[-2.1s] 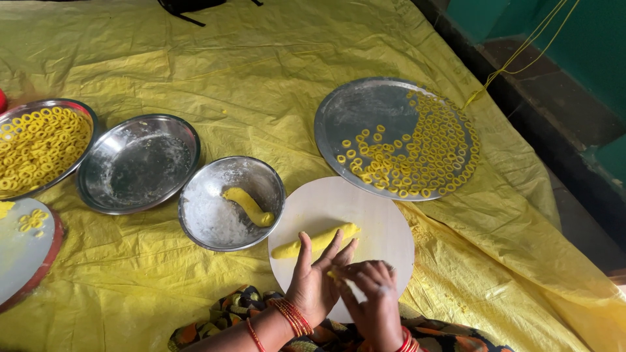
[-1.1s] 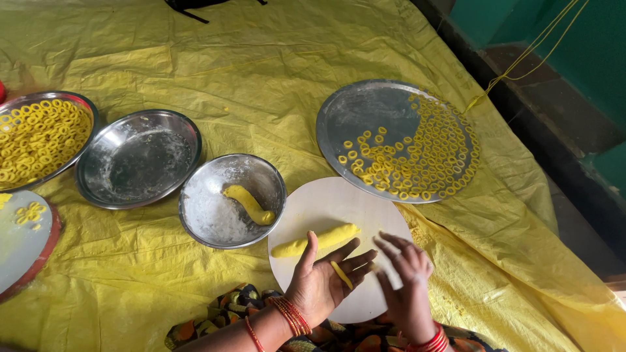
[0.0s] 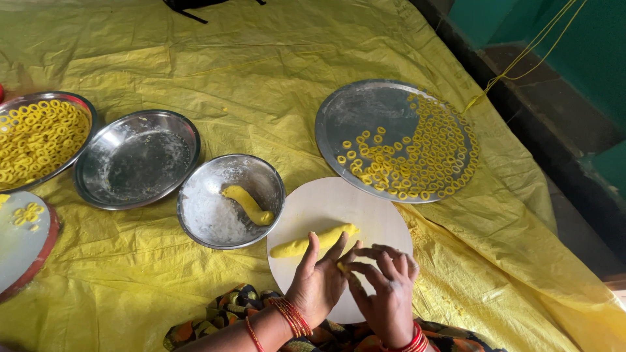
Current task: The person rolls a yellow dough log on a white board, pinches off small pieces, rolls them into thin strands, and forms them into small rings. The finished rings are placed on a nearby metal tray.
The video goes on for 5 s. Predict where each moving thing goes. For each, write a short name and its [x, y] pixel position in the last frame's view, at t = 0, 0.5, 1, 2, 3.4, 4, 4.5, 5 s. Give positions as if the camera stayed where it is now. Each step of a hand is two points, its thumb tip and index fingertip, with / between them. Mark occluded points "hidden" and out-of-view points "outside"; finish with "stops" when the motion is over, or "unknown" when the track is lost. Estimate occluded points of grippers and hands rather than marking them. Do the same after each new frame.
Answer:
small yellow dough piece: [342, 267] [324, 278] [334, 275] [313, 285] [312, 271] [303, 276] [319, 271] [327, 271]
left hand: [307, 232]/[353, 233] [293, 233]/[334, 220] [293, 236]/[342, 230] [282, 235]/[323, 222] [266, 227]/[326, 215] [267, 233]/[320, 219] [278, 231]/[337, 224] [279, 233]/[342, 232]
right hand: [348, 277]/[348, 263] [313, 318]/[338, 262] [325, 309]/[348, 251] [318, 318]/[324, 272] [324, 316]/[328, 258] [317, 319]/[312, 278] [326, 317]/[337, 245] [321, 313]/[332, 252]

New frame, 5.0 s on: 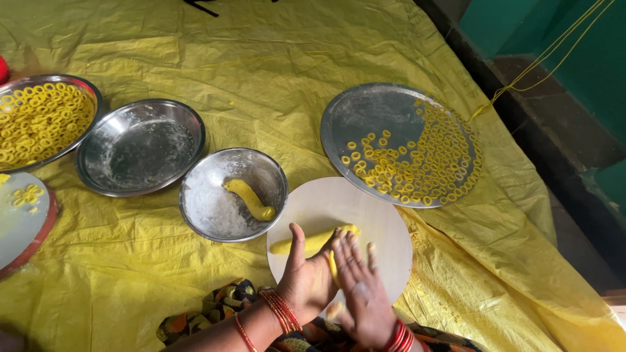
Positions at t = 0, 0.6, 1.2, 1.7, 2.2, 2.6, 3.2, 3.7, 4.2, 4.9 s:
small yellow dough piece: [334, 267] hidden hidden [332, 259] [355, 259] [358, 256] [358, 263] [354, 267] [354, 277] [354, 279]
left hand: [289, 226]/[350, 229] [286, 227]/[339, 231] [285, 224]/[347, 226] [291, 223]/[336, 226] [333, 253]/[342, 248] [337, 251]/[345, 251] [343, 257]/[342, 250] [346, 261]/[349, 263] [349, 268]/[351, 274] [353, 272]/[353, 276]
right hand: [325, 308]/[339, 249] [316, 313]/[314, 274] [313, 313]/[314, 272] [341, 284]/[347, 265] [368, 267]/[367, 261] [374, 262]/[371, 251] [370, 260]/[369, 250] [361, 269]/[356, 262] [362, 278]/[361, 265] [364, 281]/[361, 271]

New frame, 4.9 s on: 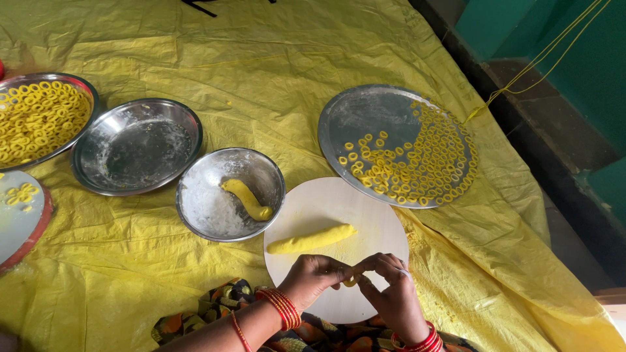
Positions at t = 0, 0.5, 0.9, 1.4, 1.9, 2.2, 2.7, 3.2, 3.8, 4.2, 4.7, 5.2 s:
left hand: [349, 273]/[349, 276] [344, 266]/[347, 274] [345, 268]/[347, 275] [345, 265]/[344, 277] [347, 269]/[345, 281] [345, 268]/[346, 275] [339, 273]/[341, 269] [335, 275]/[339, 274] [292, 273]/[295, 274] [242, 298]/[254, 288] outside/[241, 340] outside/[298, 334]
right hand: [361, 281]/[357, 271] [357, 278]/[359, 269] [359, 278]/[358, 269] [355, 278]/[357, 265] [356, 275]/[354, 267] [364, 269]/[356, 257] [358, 288]/[357, 279] [406, 222]/[410, 211] [381, 291]/[384, 284] [407, 313]/[409, 300] [496, 336]/[496, 308] [418, 298]/[417, 281]

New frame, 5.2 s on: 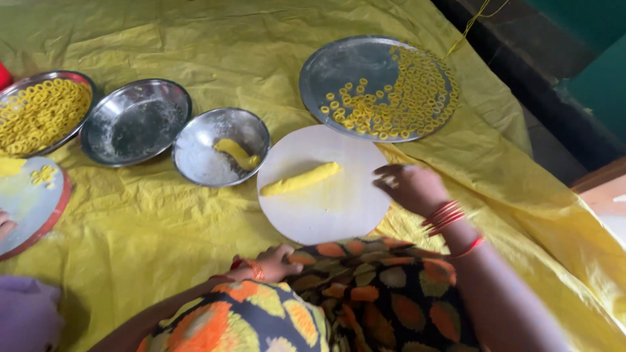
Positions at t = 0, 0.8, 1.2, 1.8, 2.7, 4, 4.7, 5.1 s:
small yellow dough piece: hidden hidden hidden hidden hidden [308, 157] [307, 157] [276, 164]
straight yellow dough log: [300, 181] [300, 181] [300, 181] [300, 181] [292, 172] [278, 173] [273, 157] [273, 157]
left hand: [299, 268]/[288, 252] [265, 225]/[270, 225] [225, 217]/[229, 219] [170, 174]/[174, 173] [290, 162]/[284, 149] [296, 141]/[296, 135] [288, 140]/[310, 135] [250, 119]/[265, 111]
right hand: [374, 188]/[375, 178] [323, 250]/[335, 248] [322, 234]/[333, 229] [324, 221]/[336, 221] [329, 170]/[329, 152] [310, 164]/[310, 157] [308, 154]/[319, 139] [272, 181]/[284, 161]

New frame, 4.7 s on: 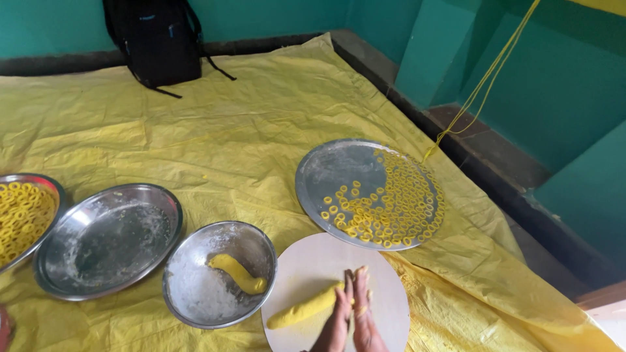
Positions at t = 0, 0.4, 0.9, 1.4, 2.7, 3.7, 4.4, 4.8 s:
small yellow dough piece: [352, 301] [315, 312] [312, 312] [319, 308] [328, 317] hidden hidden hidden
left hand: [334, 288]/[349, 269] [292, 269]/[299, 246] [280, 271]/[309, 251] [278, 273]/[312, 245] [292, 274]/[323, 252] [317, 292]/[347, 272] [320, 288]/[352, 272] [313, 287]/[347, 273]
right hand: [352, 297]/[358, 273] [306, 328]/[316, 297] [315, 344]/[311, 307] [320, 347]/[320, 303] [328, 341]/[329, 305] [346, 312]/[363, 266] [344, 302]/[364, 262] [337, 316]/[355, 272]

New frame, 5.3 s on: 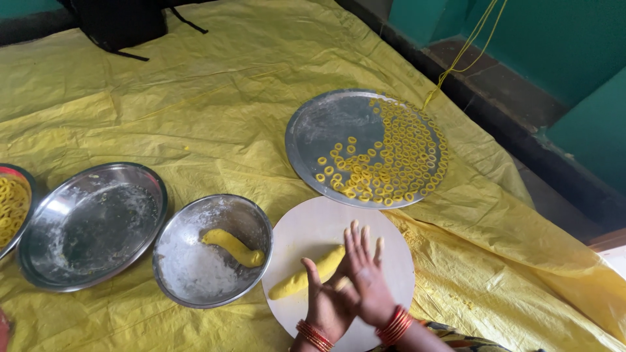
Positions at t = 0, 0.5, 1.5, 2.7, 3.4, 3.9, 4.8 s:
small yellow dough piece: hidden hidden hidden [305, 287] [309, 292] [312, 296] [328, 281]
left hand: [300, 258]/[355, 243] [278, 253]/[325, 226] [276, 262]/[326, 237] [261, 259]/[306, 221] [277, 258]/[323, 228] [261, 256]/[304, 222] [296, 258]/[330, 234]
right hand: [336, 288]/[351, 236] [327, 331]/[325, 280] [322, 342]/[317, 284] [326, 328]/[318, 287] [330, 320]/[330, 270] [345, 330]/[329, 290] [337, 312]/[334, 266]

